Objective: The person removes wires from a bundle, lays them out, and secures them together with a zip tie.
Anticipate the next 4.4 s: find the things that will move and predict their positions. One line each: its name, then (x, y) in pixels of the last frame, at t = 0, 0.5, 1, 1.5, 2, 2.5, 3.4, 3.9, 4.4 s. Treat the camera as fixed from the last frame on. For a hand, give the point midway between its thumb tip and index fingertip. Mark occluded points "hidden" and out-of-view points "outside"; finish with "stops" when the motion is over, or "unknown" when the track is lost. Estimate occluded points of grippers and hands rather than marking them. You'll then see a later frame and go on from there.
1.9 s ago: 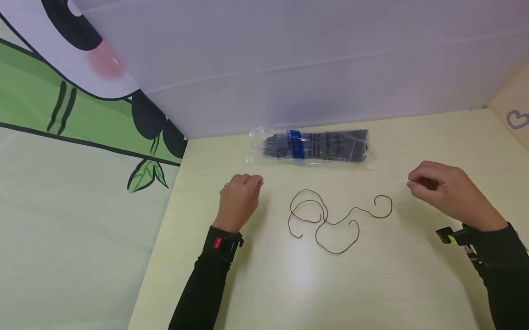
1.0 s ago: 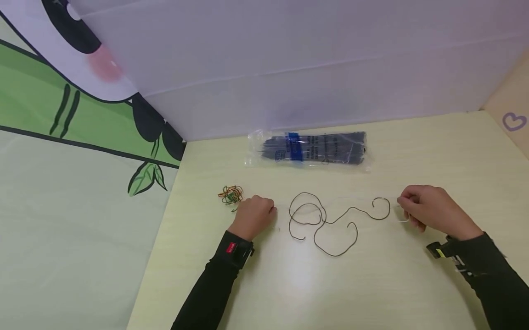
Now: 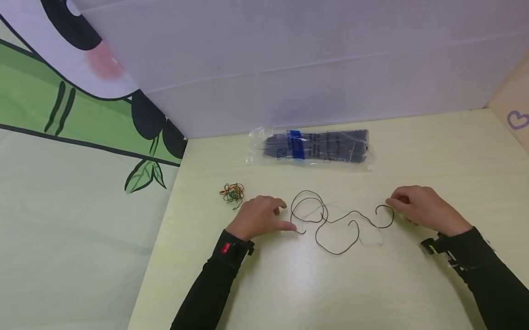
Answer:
dark green wire: (232, 193) (238, 193) (243, 198) (259, 189) (303, 193) (303, 191) (326, 169) (315, 179) (310, 179)
yellow wire: (234, 192) (238, 191) (242, 196) (254, 187) (295, 191) (267, 184) (246, 187) (242, 196) (227, 196)
red wire: (233, 192) (237, 191) (242, 195) (253, 186) (294, 191) (267, 184) (245, 188) (243, 197) (228, 197)
left hand: (283, 219) (227, 185) (230, 191) (245, 184) (285, 189) (253, 180) (231, 186) (229, 196) (215, 196)
right hand: (380, 206) (381, 205) (377, 206) (356, 204) (307, 204) (342, 195) (397, 173) (386, 172) (385, 171)

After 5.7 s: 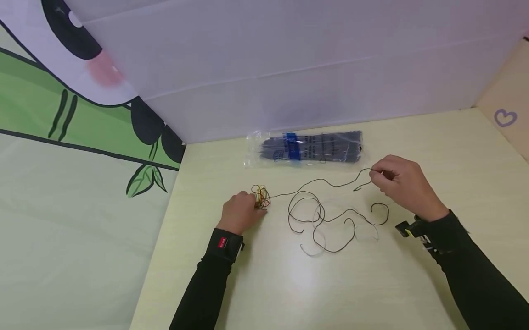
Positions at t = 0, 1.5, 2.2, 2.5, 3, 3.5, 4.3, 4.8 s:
dark green wire: (317, 180) (316, 182) (308, 183) (301, 179) (316, 189) (336, 203) stops
yellow wire: (260, 195) (263, 195) (222, 202) (208, 206) (208, 206) (208, 206) (208, 206) (228, 202)
red wire: (263, 197) (267, 196) (220, 203) (205, 209) (205, 209) (205, 209) (205, 209) (223, 201)
left hand: (250, 211) (265, 218) (207, 206) (195, 198) (215, 192) (248, 213) (245, 205) (220, 201)
right hand: (363, 176) (361, 178) (378, 174) (388, 175) (406, 183) (413, 201) (402, 210) (385, 196)

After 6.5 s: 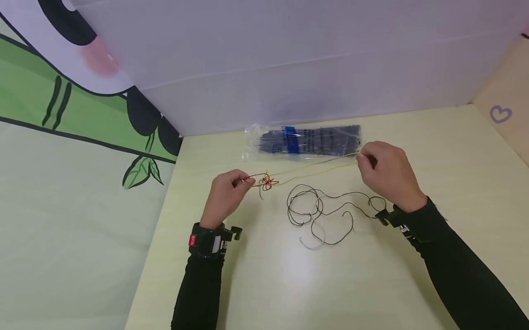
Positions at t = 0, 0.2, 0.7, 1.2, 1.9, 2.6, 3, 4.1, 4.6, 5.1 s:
yellow wire: (318, 165) (317, 169) (307, 166) (305, 170) (369, 139) (352, 150) (320, 176) (315, 192) (325, 205) (327, 207)
red wire: (264, 182) (255, 173) (255, 176) (239, 179) (223, 199) (211, 201) stops
left hand: (244, 182) (235, 174) (242, 181) (237, 180) (219, 199) (247, 170) (311, 168) (236, 184) (245, 202) (252, 219)
right hand: (356, 164) (346, 167) (324, 179) (340, 175) (391, 138) (355, 145) (322, 169) (399, 186) (399, 210) (383, 218)

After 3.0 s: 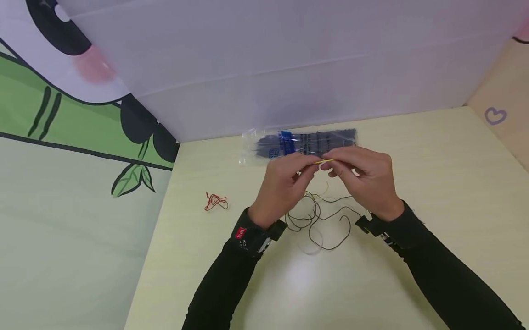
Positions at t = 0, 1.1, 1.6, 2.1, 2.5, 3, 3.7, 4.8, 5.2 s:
yellow wire: (321, 162) (320, 177) (327, 194) (329, 197) stops
red wire: (216, 202) (216, 202) (216, 202) (216, 202) (216, 202) (213, 204) (279, 189) (314, 183) (309, 191)
left hand: (310, 163) (237, 183) (246, 202) (254, 218) (254, 225) (201, 201) (265, 197) (253, 184) (244, 182)
right hand: (321, 162) (395, 176) (396, 201) (381, 210) (378, 220) (389, 213) (322, 201) (353, 187) (358, 211)

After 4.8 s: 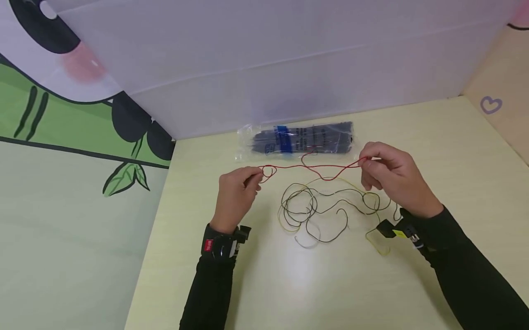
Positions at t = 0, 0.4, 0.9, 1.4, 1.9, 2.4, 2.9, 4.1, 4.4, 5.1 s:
red wire: (314, 168) (311, 175) (313, 177) (320, 174) (330, 181) (332, 198) (336, 197) stops
black zip tie: hidden hidden hidden hidden hidden hidden hidden hidden (355, 143) (395, 156)
left hand: (255, 173) (245, 172) (234, 179) (230, 183) (249, 198) (257, 215) (259, 215) (253, 213) (252, 214) (262, 204)
right hand: (353, 166) (360, 187) (362, 190) (382, 183) (386, 184) (375, 196) (367, 166) (343, 152) (354, 147) (431, 176)

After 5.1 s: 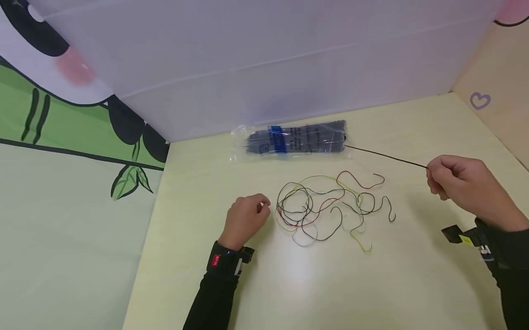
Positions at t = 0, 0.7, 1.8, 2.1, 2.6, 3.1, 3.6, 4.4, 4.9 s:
black zip tie: (387, 157) (318, 189) (325, 213) (332, 227) (385, 234) (388, 253) (389, 260) (338, 227) (331, 217)
left hand: (259, 205) (289, 198) (296, 202) (305, 208) (289, 198) (298, 199) (293, 198) (293, 191) (288, 183)
right hand: (421, 177) (356, 218) (321, 221) (315, 223) (367, 236) (373, 258) (374, 266) (341, 235) (326, 223)

